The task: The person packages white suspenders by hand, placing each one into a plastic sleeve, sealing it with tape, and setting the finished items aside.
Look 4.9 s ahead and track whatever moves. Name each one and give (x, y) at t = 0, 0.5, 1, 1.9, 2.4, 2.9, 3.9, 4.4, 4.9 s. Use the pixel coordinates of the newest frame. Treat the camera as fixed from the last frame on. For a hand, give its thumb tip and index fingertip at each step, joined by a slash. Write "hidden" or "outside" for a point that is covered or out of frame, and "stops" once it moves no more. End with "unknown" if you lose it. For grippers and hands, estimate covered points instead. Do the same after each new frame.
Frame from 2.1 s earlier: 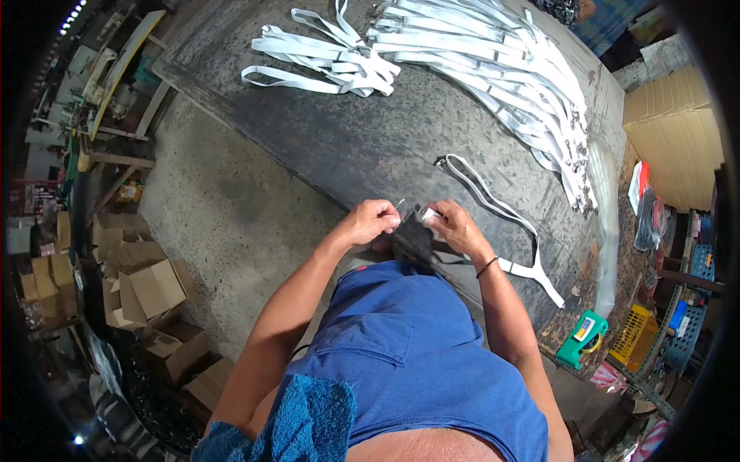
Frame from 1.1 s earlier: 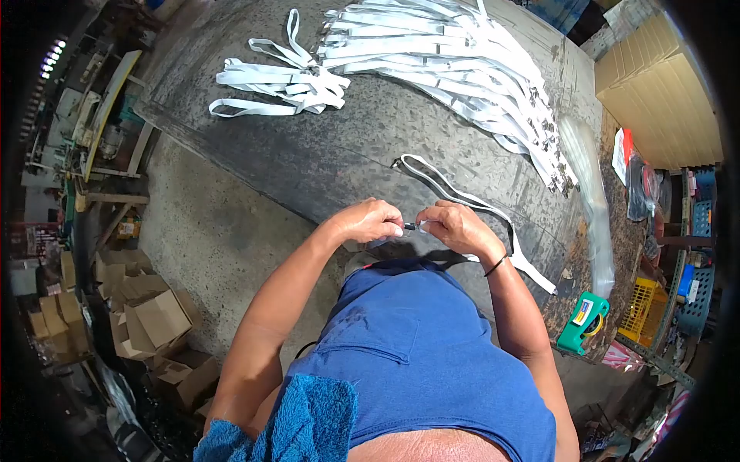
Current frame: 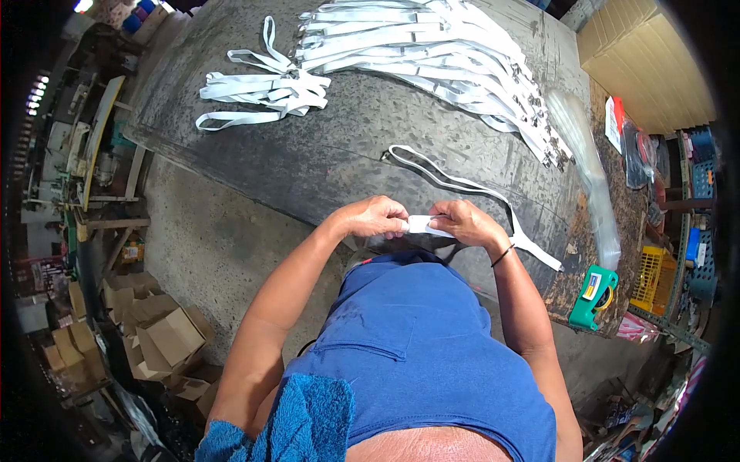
clear plastic sleeve: (386, 240) (389, 242) (390, 241) (384, 239) (391, 237) (409, 236) (417, 235) stops
left hand: (404, 227)/(405, 228) (408, 224)/(407, 227) (407, 223)/(403, 228) (399, 225)/(393, 229) (409, 229)/(404, 231) (421, 232)/(416, 234) (448, 236)/(443, 239) (452, 234)/(448, 238) (460, 235)/(454, 239)
right hand: (432, 224)/(433, 220) (433, 232)/(431, 223) (438, 238)/(439, 221) (422, 229)/(426, 228) (440, 231)/(444, 233) (454, 237)/(456, 235) (464, 235)/(463, 235) (471, 240)/(467, 238) (478, 237)/(480, 239)

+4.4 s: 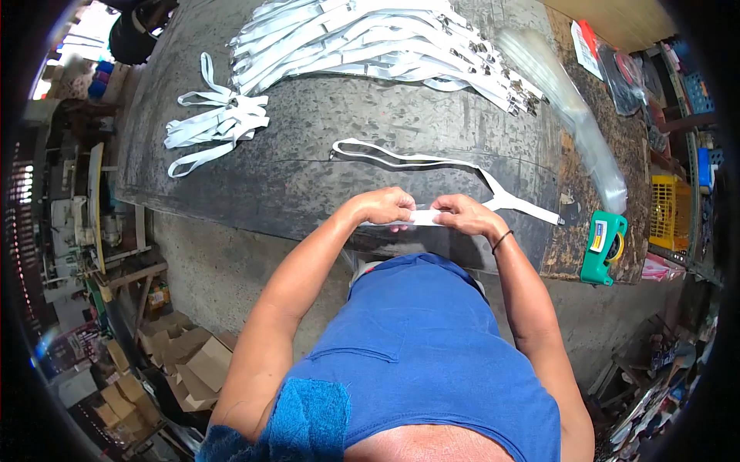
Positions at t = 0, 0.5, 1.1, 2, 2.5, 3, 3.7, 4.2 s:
white Y-shaped suspenders: (499, 200) (498, 199) (493, 203) (482, 207) (481, 209) (488, 207) (503, 200) (501, 202)
clear plastic sleeve: (375, 229) (381, 229) (376, 231) (358, 223) (307, 206) (311, 196) (333, 197) (329, 197)
left hand: (412, 218)/(411, 222) (422, 216)/(418, 221) (420, 217)/(413, 219) (337, 237)/(333, 234) (222, 214)/(216, 211) (378, 198)/(381, 174) (413, 216)/(415, 215) (412, 212)/(409, 211)
right hand: (434, 219)/(433, 217) (442, 214)/(447, 215) (427, 214)/(432, 215) (427, 210)/(433, 214) (435, 206)/(440, 209) (431, 207)/(435, 210) (453, 212)/(451, 194) (447, 210)/(450, 208)

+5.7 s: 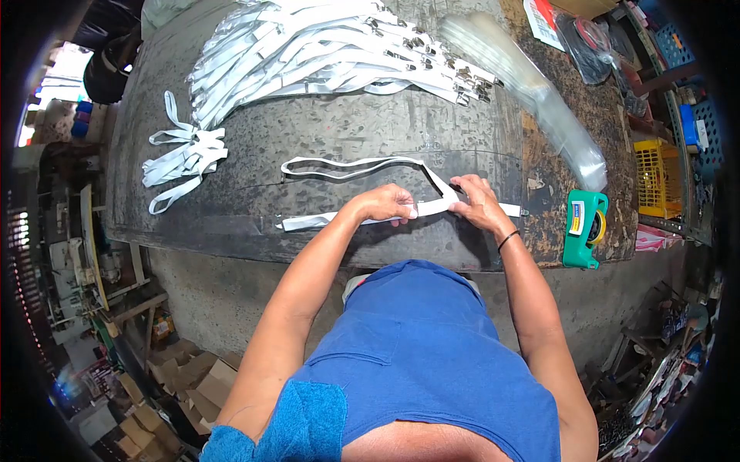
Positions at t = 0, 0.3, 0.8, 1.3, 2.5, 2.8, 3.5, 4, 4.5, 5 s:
white Y-shaped suspenders: (439, 204) (440, 207) (448, 200) (451, 194) (457, 196) (458, 195) (462, 192) (458, 189) (430, 200) (426, 200)
clear plastic sleeve: (295, 223) (298, 222) (301, 221) (310, 216) (327, 211) (330, 210) (334, 208) (335, 210) (316, 215) (314, 216)
left hand: (414, 216)/(411, 216) (413, 216)/(409, 216) (418, 212)/(412, 213) (430, 207)/(423, 208) (444, 200)/(440, 204) (447, 190)/(446, 194) (455, 189)/(453, 195) (456, 187)/(451, 181) (362, 235)/(357, 204) (328, 236)/(317, 206)
right hand: (454, 207)/(453, 182) (452, 213)/(459, 194) (461, 198)/(460, 196) (465, 194)/(464, 190) (467, 193)/(462, 189) (469, 191)/(463, 188) (469, 190)/(464, 186) (464, 196)/(466, 184) (466, 195)/(470, 175) (466, 195)/(473, 175)

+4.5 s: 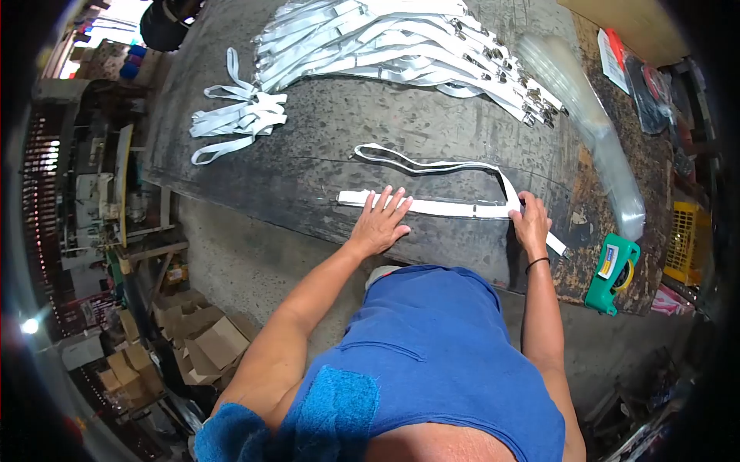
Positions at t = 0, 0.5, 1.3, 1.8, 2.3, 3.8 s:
white Y-shaped suspenders: (480, 210) (477, 210) (481, 211) (478, 184) (465, 179) (492, 196)
left hand: (407, 229)/(409, 198) (374, 223)/(369, 191) (392, 162)/(405, 147) (361, 152)/(379, 136) (346, 146)/(350, 142) unknown
right hand: (514, 214)/(522, 195) (514, 214)/(524, 196) (514, 215)/(520, 196) (514, 213)/(510, 196) (517, 212)/(512, 197) (576, 202)/(576, 201)

